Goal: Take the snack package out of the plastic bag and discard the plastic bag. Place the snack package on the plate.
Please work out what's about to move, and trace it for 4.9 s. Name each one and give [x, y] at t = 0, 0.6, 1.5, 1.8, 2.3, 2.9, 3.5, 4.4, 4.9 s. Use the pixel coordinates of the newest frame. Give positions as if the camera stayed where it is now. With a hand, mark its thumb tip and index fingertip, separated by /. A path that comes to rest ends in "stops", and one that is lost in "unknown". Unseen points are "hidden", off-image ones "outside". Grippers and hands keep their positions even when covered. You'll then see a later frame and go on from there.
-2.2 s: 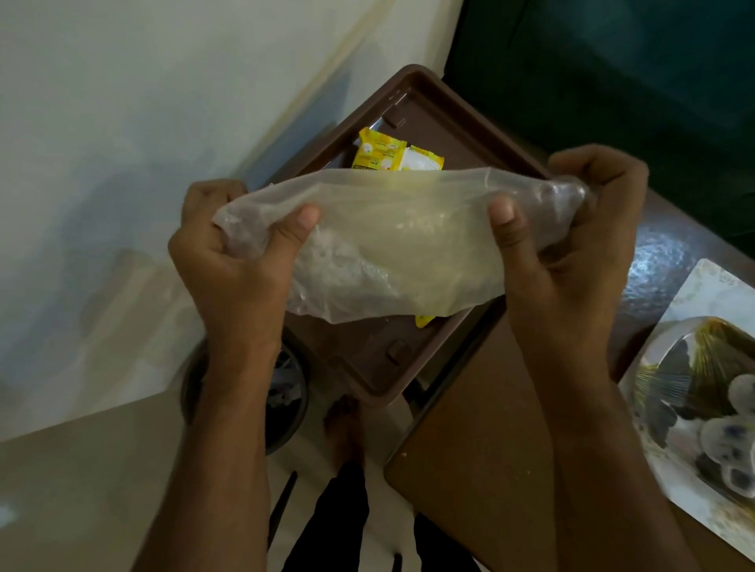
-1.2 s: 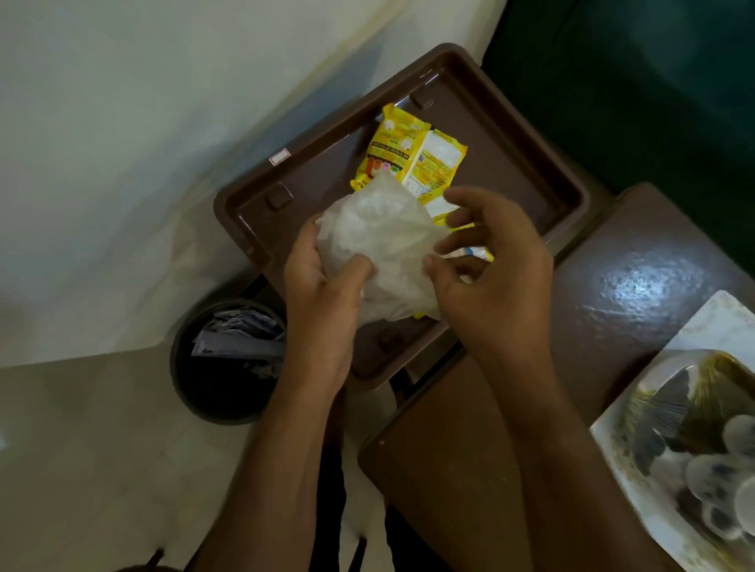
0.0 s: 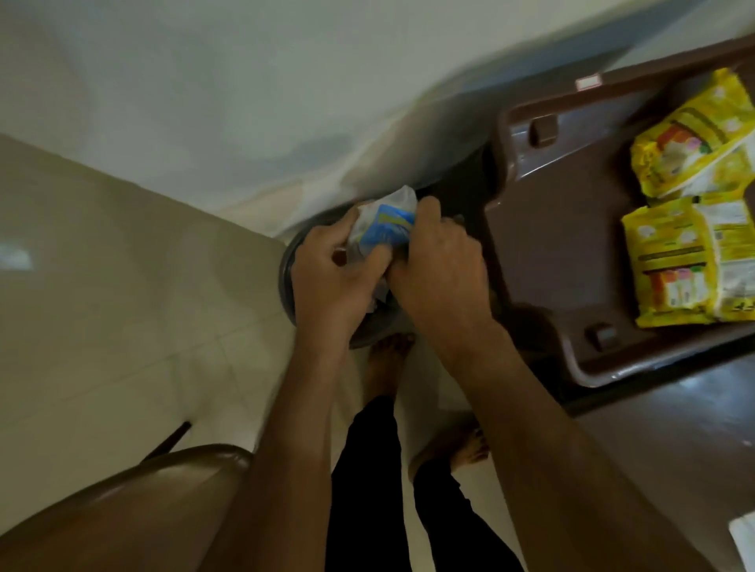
translucent plastic bag with blue print: [385, 226] [359, 283] [459, 295] stops
yellow Zoff soya chunks packet: [696, 259] [696, 259] [696, 259] [696, 259] [699, 248] outside outside outside outside
left hand: [380, 245]/[366, 212] [358, 286]/[343, 288] [385, 217]/[374, 183] [500, 165]/[511, 128] [668, 216]/[623, 217] outside [717, 184]/[709, 205] [644, 210]/[655, 212] [742, 162]/[726, 151]
right hand: [390, 247]/[411, 222] [376, 282]/[373, 283] [384, 222]/[394, 211] [547, 186]/[545, 155] [737, 231]/outside outside outside outside outside

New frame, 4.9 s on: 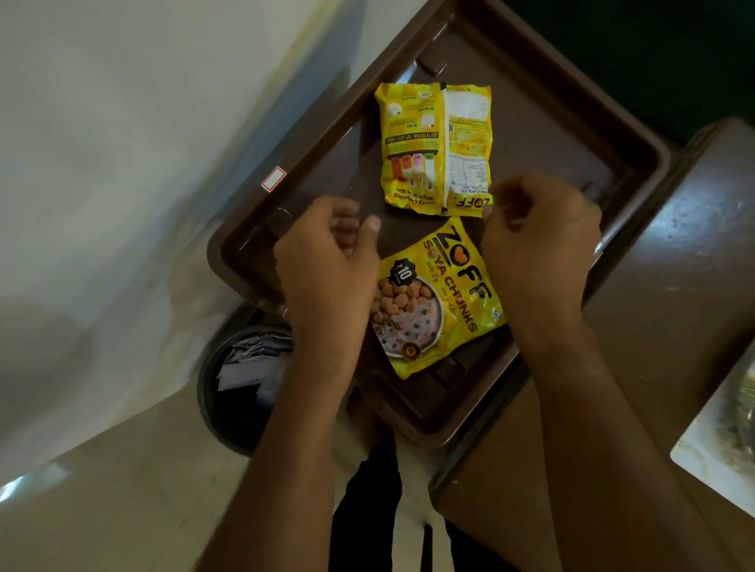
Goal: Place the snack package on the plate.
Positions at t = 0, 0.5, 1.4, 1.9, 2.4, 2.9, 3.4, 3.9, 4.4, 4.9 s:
yellow Zoff soya chunks packet: [433, 297] [433, 297] [433, 297] [433, 297] [430, 306] [467, 251] [479, 248] [640, 322] outside outside
yellow Zoff soya chunks packet: [436, 149] [438, 145] [385, 204] [399, 213] [364, 229] [368, 251] [360, 263] [411, 265] [609, 352] outside
left hand: [368, 216]/[357, 209] [383, 189]/[385, 175] [368, 118]/[415, 157] [396, 185]/[392, 164] [370, 199]/[366, 190] [365, 223]/[372, 216] [382, 252]/[365, 226] [453, 287]/[438, 243] [709, 426]/[679, 350] outside
right hand: [491, 206]/[491, 189] [439, 177]/[428, 126] [385, 210]/[394, 199] [418, 207]/[443, 168] [465, 255]/[478, 268] [463, 230]/[482, 212] [445, 257]/[474, 231] [573, 291]/[579, 276] outside outside

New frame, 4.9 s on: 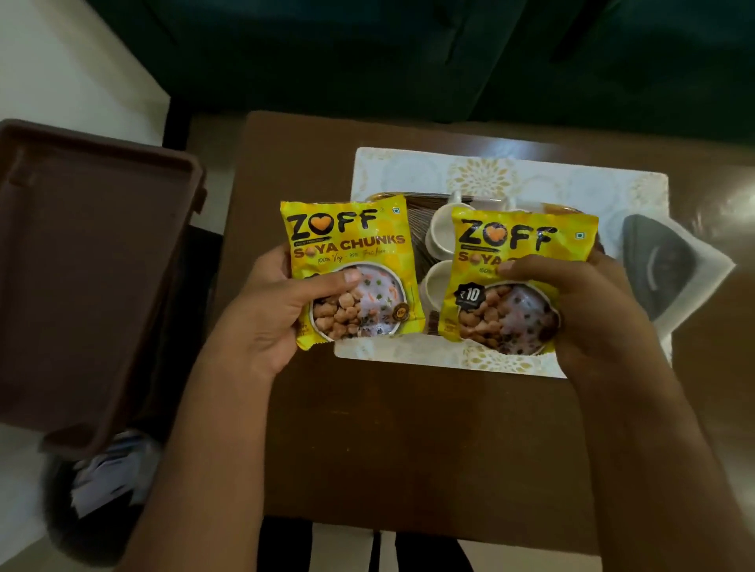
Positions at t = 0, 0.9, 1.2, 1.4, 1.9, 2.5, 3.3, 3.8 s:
yellow Zoff soya chunks packet: [514, 281] [600, 250] [590, 254] [594, 257] [603, 269] [578, 265] [571, 265] [576, 269]
yellow Zoff soya chunks packet: [352, 270] [330, 246] [355, 250] [357, 253] [359, 254] [366, 251] [375, 260] [378, 260]
left hand: [356, 283]/[346, 247] [333, 243]/[329, 222] [356, 248]/[349, 225] [358, 249]/[351, 224] [362, 250]/[353, 223] [366, 229]/[355, 220] [378, 232]/[329, 214] [457, 313]/[430, 274]
right hand: [500, 270]/[521, 232] [584, 243]/[591, 225] [578, 243]/[592, 215] [584, 246]/[593, 224] [594, 258]/[609, 216] [571, 245]/[584, 241] [575, 252]/[603, 247] [483, 315]/[526, 281]

